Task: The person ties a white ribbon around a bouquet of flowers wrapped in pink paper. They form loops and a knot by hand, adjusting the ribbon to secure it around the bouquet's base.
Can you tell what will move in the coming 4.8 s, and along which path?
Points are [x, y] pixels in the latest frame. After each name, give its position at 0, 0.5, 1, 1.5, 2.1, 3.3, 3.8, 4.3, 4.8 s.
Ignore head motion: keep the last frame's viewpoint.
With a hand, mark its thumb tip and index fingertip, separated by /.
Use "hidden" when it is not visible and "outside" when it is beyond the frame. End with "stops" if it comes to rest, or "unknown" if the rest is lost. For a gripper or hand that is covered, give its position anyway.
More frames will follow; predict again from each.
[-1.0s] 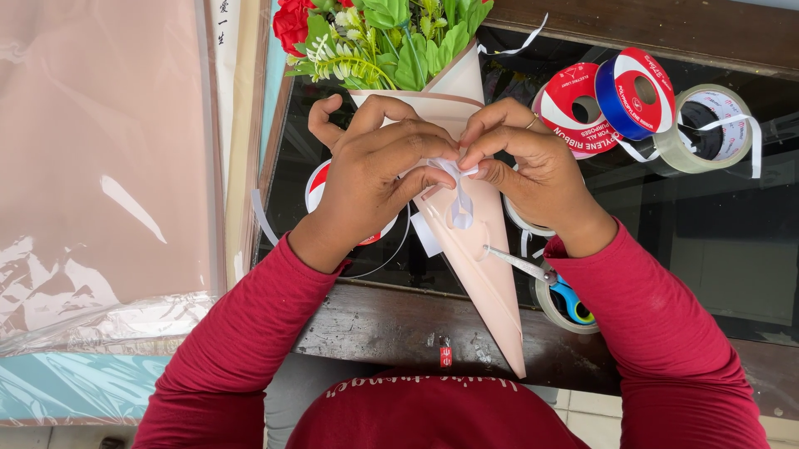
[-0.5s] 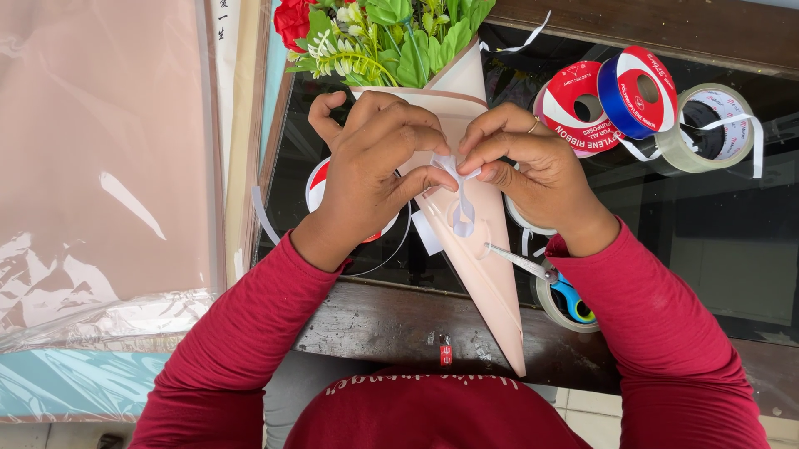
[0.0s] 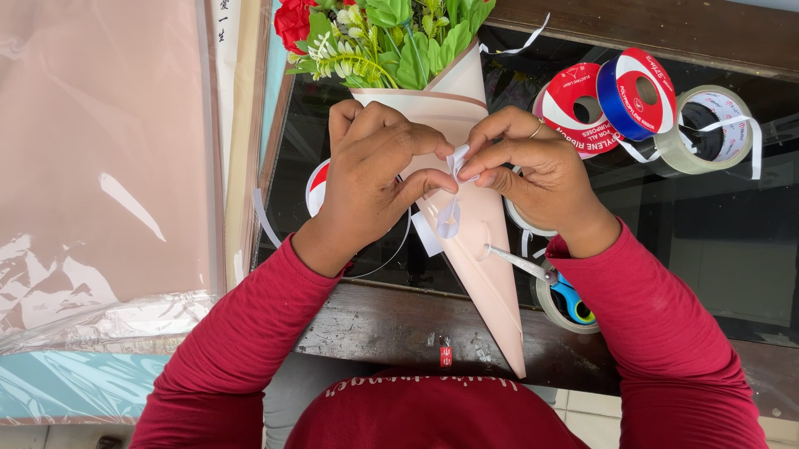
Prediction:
white ribbon bow: [453, 185] [461, 156] [460, 152] [457, 178] [451, 205] [452, 226] [446, 217] [445, 209] [438, 213]
left hand: [460, 174]/[447, 153] [460, 172]/[451, 146] [460, 163]/[455, 143] [462, 176]/[455, 131] [460, 199]/[458, 154] [467, 216]/[475, 162] [440, 212]/[470, 167] [448, 200]/[464, 166] [455, 198]/[453, 156]
right hand: [475, 174]/[463, 173] [477, 173]/[471, 164] [473, 156]/[469, 152] [472, 161]/[472, 169] [456, 192]/[464, 182] [453, 200]/[468, 204] [449, 215]/[468, 206] [467, 185]/[463, 200] [454, 194]/[448, 184]

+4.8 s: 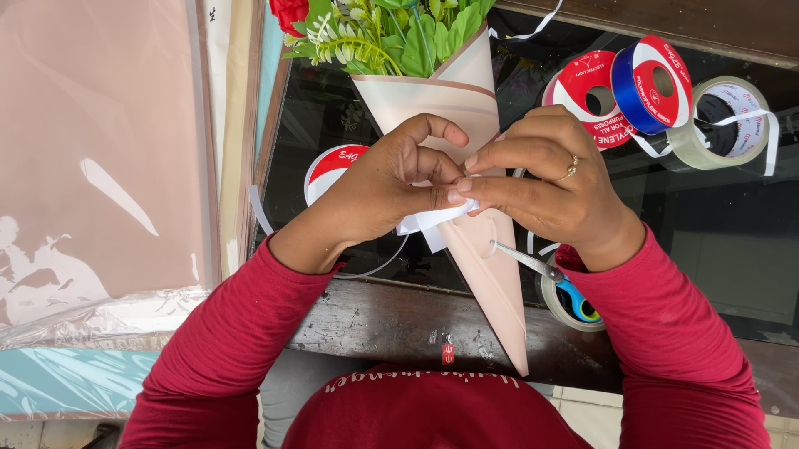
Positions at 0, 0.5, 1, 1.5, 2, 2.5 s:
white ribbon bow: [447, 211] [458, 203] [459, 209] [457, 194] [470, 172] [475, 174]
left hand: [464, 195]/[463, 150] [470, 197]/[459, 160] [468, 202]/[450, 168] [465, 181]/[453, 145] [481, 182]/[476, 148] [469, 165]/[473, 156]
right hand: [465, 192]/[459, 181] [455, 196]/[470, 199] [459, 190]/[516, 224] [463, 214]/[474, 153] [467, 193]/[491, 131] [475, 193]/[486, 126]

